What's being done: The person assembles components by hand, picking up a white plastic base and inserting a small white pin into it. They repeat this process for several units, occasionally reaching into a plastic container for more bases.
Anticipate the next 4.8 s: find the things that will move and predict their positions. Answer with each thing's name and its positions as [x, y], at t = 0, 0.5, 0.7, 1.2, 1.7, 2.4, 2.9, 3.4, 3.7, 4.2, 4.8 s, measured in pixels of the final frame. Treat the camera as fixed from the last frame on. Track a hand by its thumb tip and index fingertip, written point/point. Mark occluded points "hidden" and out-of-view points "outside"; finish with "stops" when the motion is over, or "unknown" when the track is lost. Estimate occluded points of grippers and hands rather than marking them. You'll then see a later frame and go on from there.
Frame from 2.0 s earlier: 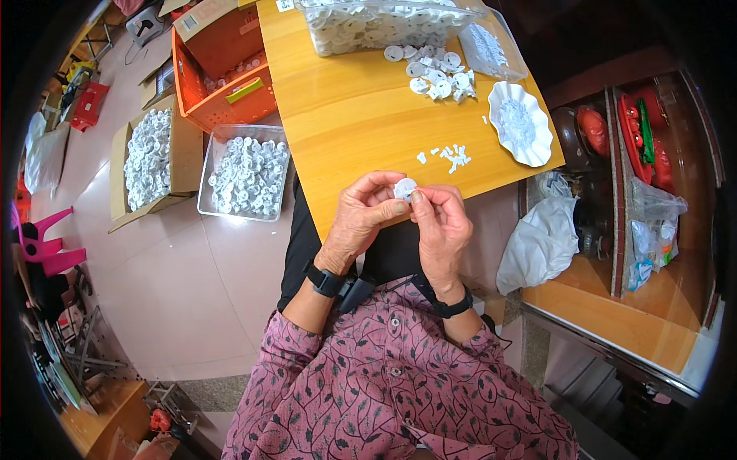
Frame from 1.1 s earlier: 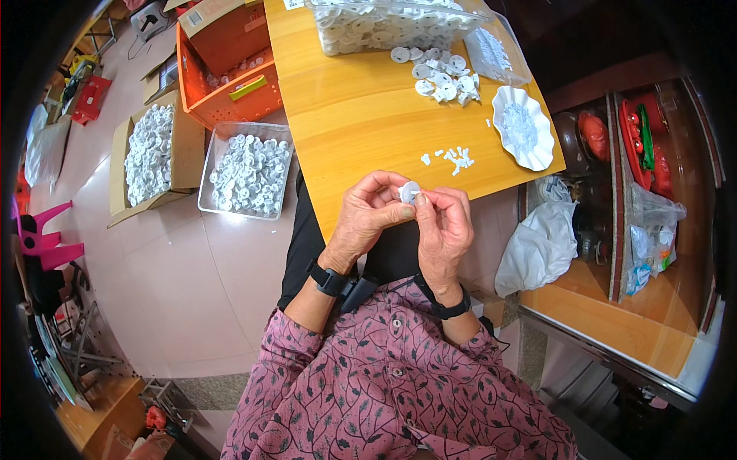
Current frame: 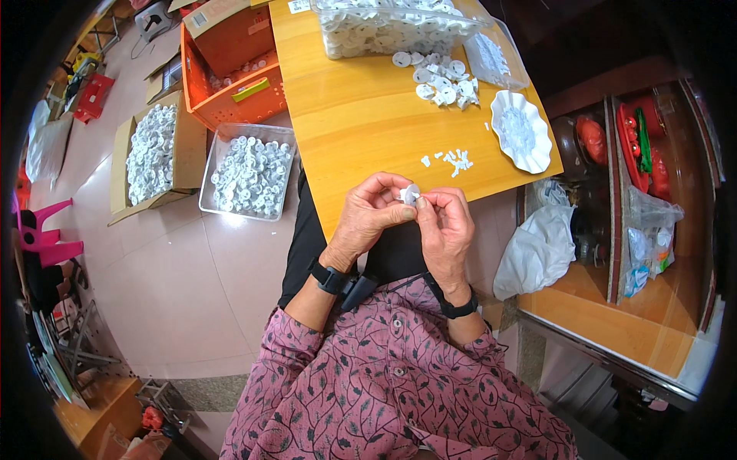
white round plastic base: [410, 194] [411, 198] [410, 199] [410, 200] [397, 200] [277, 164] hidden hidden hidden hidden hidden
handful of white plastic bases: [444, 92] [444, 92] [444, 92] [444, 92] [444, 92] [444, 92] [444, 92] [444, 92] [445, 93] [416, 108] [383, 142]
pile of small white pins: [456, 161] [456, 161] [456, 161] [456, 161] [456, 161] [456, 161] [443, 159] [423, 164] stops
left hand: [411, 210]/[408, 185] [413, 214]/[411, 189] [412, 215]/[411, 191] [413, 217]/[413, 195] [399, 214]/[399, 192] [269, 174]/[267, 162] [255, 165]/[256, 160] [386, 174]/[385, 170] [377, 176]/[378, 169] [376, 176]/[378, 169] [371, 171]/[364, 153]
right hand: [421, 201]/[426, 200] [423, 204]/[431, 201] [421, 204]/[430, 202] [421, 205]/[427, 205] [411, 203]/[411, 200] [404, 208]/[408, 206] [437, 176]/[445, 154] [438, 174]/[430, 157] [457, 127]/[455, 87] [435, 129]/[414, 101] [424, 147]/[407, 119]

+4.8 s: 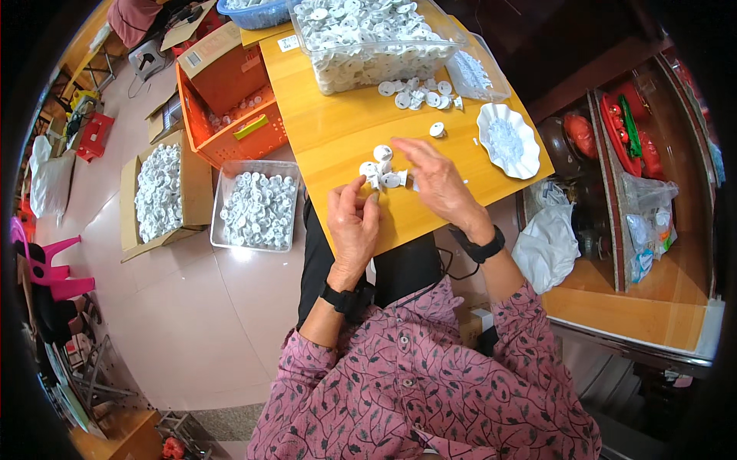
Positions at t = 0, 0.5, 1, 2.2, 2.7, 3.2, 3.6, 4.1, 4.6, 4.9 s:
white round plastic base: [374, 182] [376, 188] [388, 217] [380, 216] [386, 214] [401, 225] stops
small white pin: hidden hidden hidden [442, 213] [434, 214] [426, 215] [411, 214] [418, 215] [424, 216] [425, 221]
left hand: [374, 197]/[366, 181] [381, 192]/[374, 184] [378, 205]/[374, 191] [389, 226]/[383, 204] [395, 224]/[387, 205] [405, 236]/[405, 211] [407, 240]/[409, 219] [408, 242]/[408, 220] [409, 239]/[403, 215] [409, 238]/[402, 212]
right hand: [420, 170]/[401, 145] [461, 207]/[461, 202] [449, 210]/[442, 201] [452, 228]/[451, 217] [455, 219]/[458, 219] [429, 219]/[429, 218] [416, 217]/[418, 215] [419, 222]/[412, 211] [426, 223]/[425, 212] [428, 222]/[427, 216]

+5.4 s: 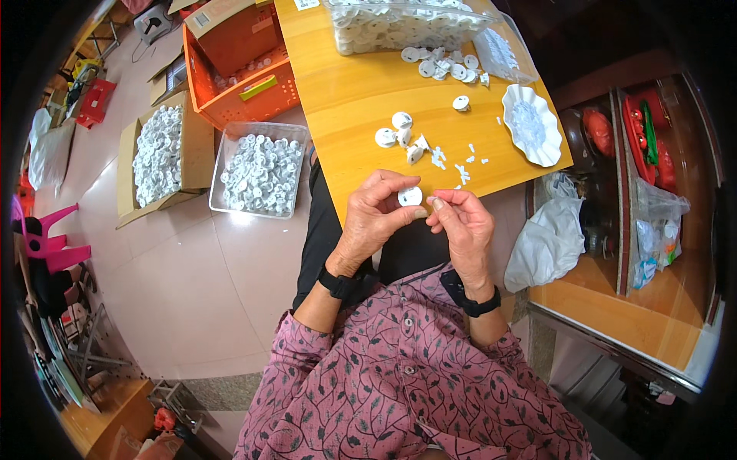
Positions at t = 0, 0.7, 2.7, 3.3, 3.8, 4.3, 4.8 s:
small white pin: [431, 200] [423, 198] [416, 195] [413, 192] [412, 194] stops
left hand: [417, 212]/[415, 183] [414, 213]/[410, 180] [405, 204]/[406, 177] [404, 205]/[403, 174] [408, 209]/[405, 177] [409, 210]/[406, 181] [402, 203]/[402, 176]
right hand: [437, 202]/[435, 196] [429, 201]/[430, 196] [420, 200]/[423, 196] stops

